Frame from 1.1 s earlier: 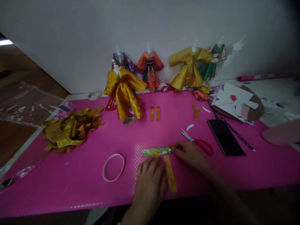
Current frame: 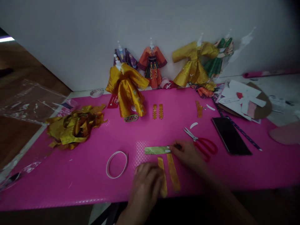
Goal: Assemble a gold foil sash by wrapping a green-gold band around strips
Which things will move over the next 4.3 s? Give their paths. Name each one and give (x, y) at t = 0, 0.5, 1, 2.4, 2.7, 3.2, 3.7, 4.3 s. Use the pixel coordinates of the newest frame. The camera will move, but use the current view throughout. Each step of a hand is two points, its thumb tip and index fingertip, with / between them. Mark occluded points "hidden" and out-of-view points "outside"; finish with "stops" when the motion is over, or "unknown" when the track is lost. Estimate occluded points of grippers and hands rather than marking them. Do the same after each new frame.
left hand: (160, 175)/(164, 174) (160, 149)/(161, 152) (158, 149)/(159, 153) stops

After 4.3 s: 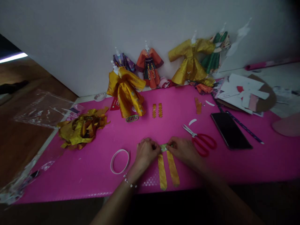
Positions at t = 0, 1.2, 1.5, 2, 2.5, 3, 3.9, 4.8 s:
right hand: (169, 146)/(169, 146) (176, 139)/(174, 140) (173, 144)/(174, 145) stops

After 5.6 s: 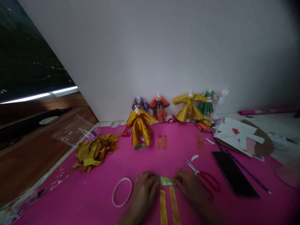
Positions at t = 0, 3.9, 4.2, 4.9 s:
green-gold fabric band: (165, 181) (168, 200) stops
white tape roll: (122, 192) outside outside outside
red-handled scissors: (201, 176) outside outside outside
left hand: (157, 182)/(161, 179) outside outside outside
right hand: (177, 178)/(176, 183) outside/(190, 205) outside outside

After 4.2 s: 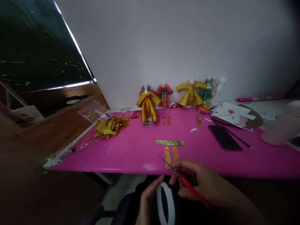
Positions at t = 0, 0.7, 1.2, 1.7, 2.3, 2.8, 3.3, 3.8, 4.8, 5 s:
white tape roll: (165, 204) (168, 207) (155, 201) (150, 206) (155, 206) (155, 206) (155, 205) (155, 206) (155, 208) (155, 208)
red-handled scissors: (184, 180) (175, 183) (187, 176) (189, 197) (190, 200) (190, 200) (191, 200) (190, 200) stops
left hand: (153, 185)/(164, 184) (163, 202)/(166, 188) outside/(157, 194) outside/(151, 196) outside/(155, 197) outside/(156, 197) outside/(155, 197) outside/(155, 196) outside/(153, 201) outside/(154, 200)
right hand: (180, 193)/(168, 172) (180, 196)/(166, 180) (181, 189)/(174, 172) outside/(171, 202) outside/(173, 212) outside/(174, 213) outside/(175, 214) outside/(175, 213) outside/(176, 213) outside/(177, 216)

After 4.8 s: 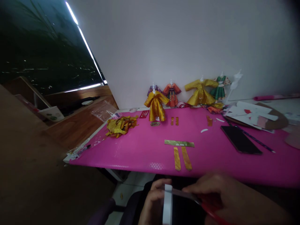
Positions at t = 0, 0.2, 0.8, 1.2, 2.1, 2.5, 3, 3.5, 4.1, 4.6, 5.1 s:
white tape roll: (167, 206) (168, 206) (167, 205) (164, 199) (161, 185) (149, 147) (144, 147) stops
red-handled scissors: (203, 204) (204, 204) (202, 204) (202, 201) (208, 179) (201, 167) (193, 171) (194, 170) (197, 155) (216, 145) hidden
small white tape piece: hidden hidden hidden (167, 182) (177, 160) (177, 153) (170, 159) (174, 160) (169, 143) hidden hidden
left hand: outside/(165, 198) outside/(165, 198) outside/(164, 197) (159, 224)/(163, 192) (163, 194)/(165, 175) (152, 150)/(152, 142) (166, 155)/(167, 159) (171, 157)/(171, 159) (166, 143)/(167, 146) (173, 149)/(177, 148) (172, 151)/(177, 147)
right hand: outside/(188, 212) outside/(190, 216) outside/(188, 219) outside/(188, 213) (201, 192)/(202, 188) (197, 177)/(193, 172) (192, 175)/(185, 167) (194, 173)/(188, 170) (199, 160)/(195, 156) (214, 148)/(216, 147) unknown

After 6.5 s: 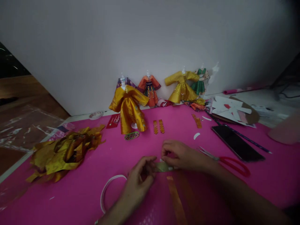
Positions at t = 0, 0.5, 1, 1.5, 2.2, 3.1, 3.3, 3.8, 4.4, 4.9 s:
small white tape piece: (162, 161) (165, 169) (164, 170) (164, 169) (164, 169) (165, 170) (165, 170) hidden hidden hidden
left hand: (153, 174)/(157, 162) (157, 183)/(166, 181) (158, 184)/(167, 180) (157, 184)/(167, 179) (157, 185)/(168, 179) stops
right hand: (164, 157)/(166, 160) (169, 163)/(168, 167) (168, 164)/(165, 167) (168, 164)/(166, 168) (168, 163)/(166, 167) (168, 164)/(166, 167) stops

